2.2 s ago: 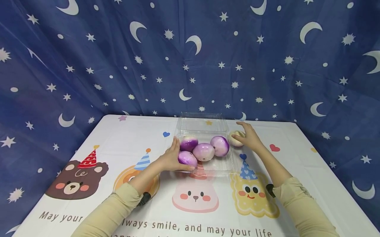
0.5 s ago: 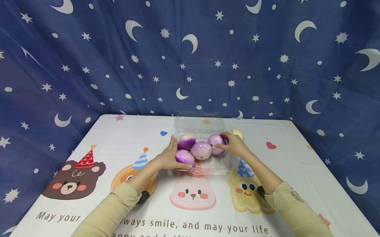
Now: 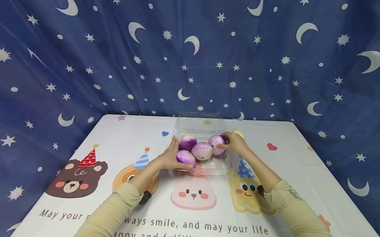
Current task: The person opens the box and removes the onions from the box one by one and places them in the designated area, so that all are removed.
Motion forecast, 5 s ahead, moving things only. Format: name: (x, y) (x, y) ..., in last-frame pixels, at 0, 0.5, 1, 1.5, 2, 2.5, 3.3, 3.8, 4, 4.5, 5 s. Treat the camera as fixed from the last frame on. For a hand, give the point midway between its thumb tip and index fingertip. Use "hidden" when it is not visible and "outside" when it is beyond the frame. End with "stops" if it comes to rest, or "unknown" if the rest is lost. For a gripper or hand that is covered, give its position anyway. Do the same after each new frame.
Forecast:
dark purple onion with pale underside: (218, 145) (218, 143) (219, 141) (222, 136) (226, 132) (234, 129) (248, 127) (251, 126) (252, 126) (254, 126) (254, 123)
right hand: (219, 141) (221, 140) (222, 137) (226, 132) (228, 130) (234, 128) (249, 124) (253, 122) (253, 124) (254, 126) (253, 122)

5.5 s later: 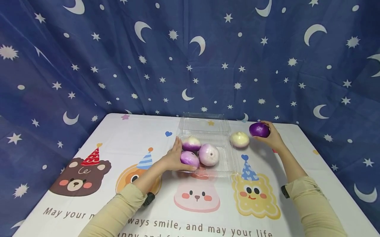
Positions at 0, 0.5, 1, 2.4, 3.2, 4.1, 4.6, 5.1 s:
dark purple onion with pale underside: (259, 130) (259, 135) (258, 138) (260, 141) stops
right hand: (258, 129) (258, 134) (258, 139) (252, 127) (215, 142) (203, 147) (204, 148) (210, 151)

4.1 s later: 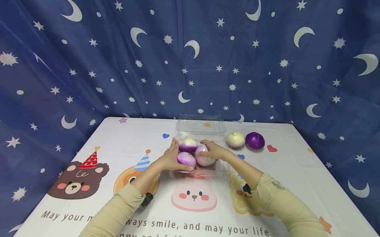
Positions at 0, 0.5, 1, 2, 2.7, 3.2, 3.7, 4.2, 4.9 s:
large light purple onion: (205, 155) (206, 155) (210, 154) (218, 145) (226, 140) (238, 138) (252, 130) (264, 128) (271, 129)
right hand: (199, 148) (200, 149) (206, 151) (216, 140) (226, 137) (237, 135) (253, 127) (266, 127) (273, 128)

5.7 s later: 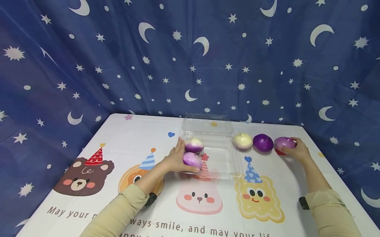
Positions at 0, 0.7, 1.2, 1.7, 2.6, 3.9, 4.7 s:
purple onion with cream top: (194, 145) (194, 145) (194, 145) (194, 145) (194, 145) (196, 146) (204, 145)
right hand: (286, 143) (288, 137) (246, 129) (223, 131) (199, 140) (198, 143) (206, 143)

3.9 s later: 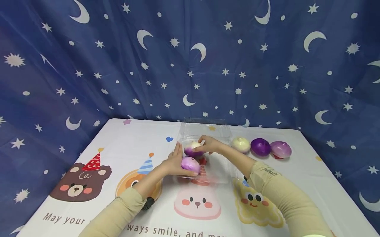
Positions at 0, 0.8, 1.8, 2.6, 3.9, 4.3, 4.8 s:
purple onion with cream top: (194, 149) (202, 148) (213, 150) (228, 149) (249, 155) (250, 158) (249, 161)
right hand: (195, 147) (204, 147) (215, 147) (231, 148) (251, 154) (251, 158) (249, 161)

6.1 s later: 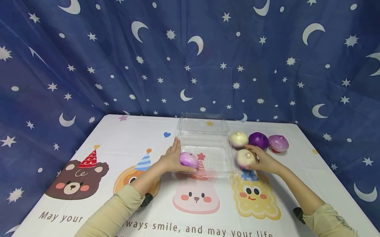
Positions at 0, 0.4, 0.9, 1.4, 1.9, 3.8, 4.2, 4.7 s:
right hand: (245, 157) (245, 154) (237, 148) (222, 148) (204, 152) (185, 157) (185, 157) (190, 153)

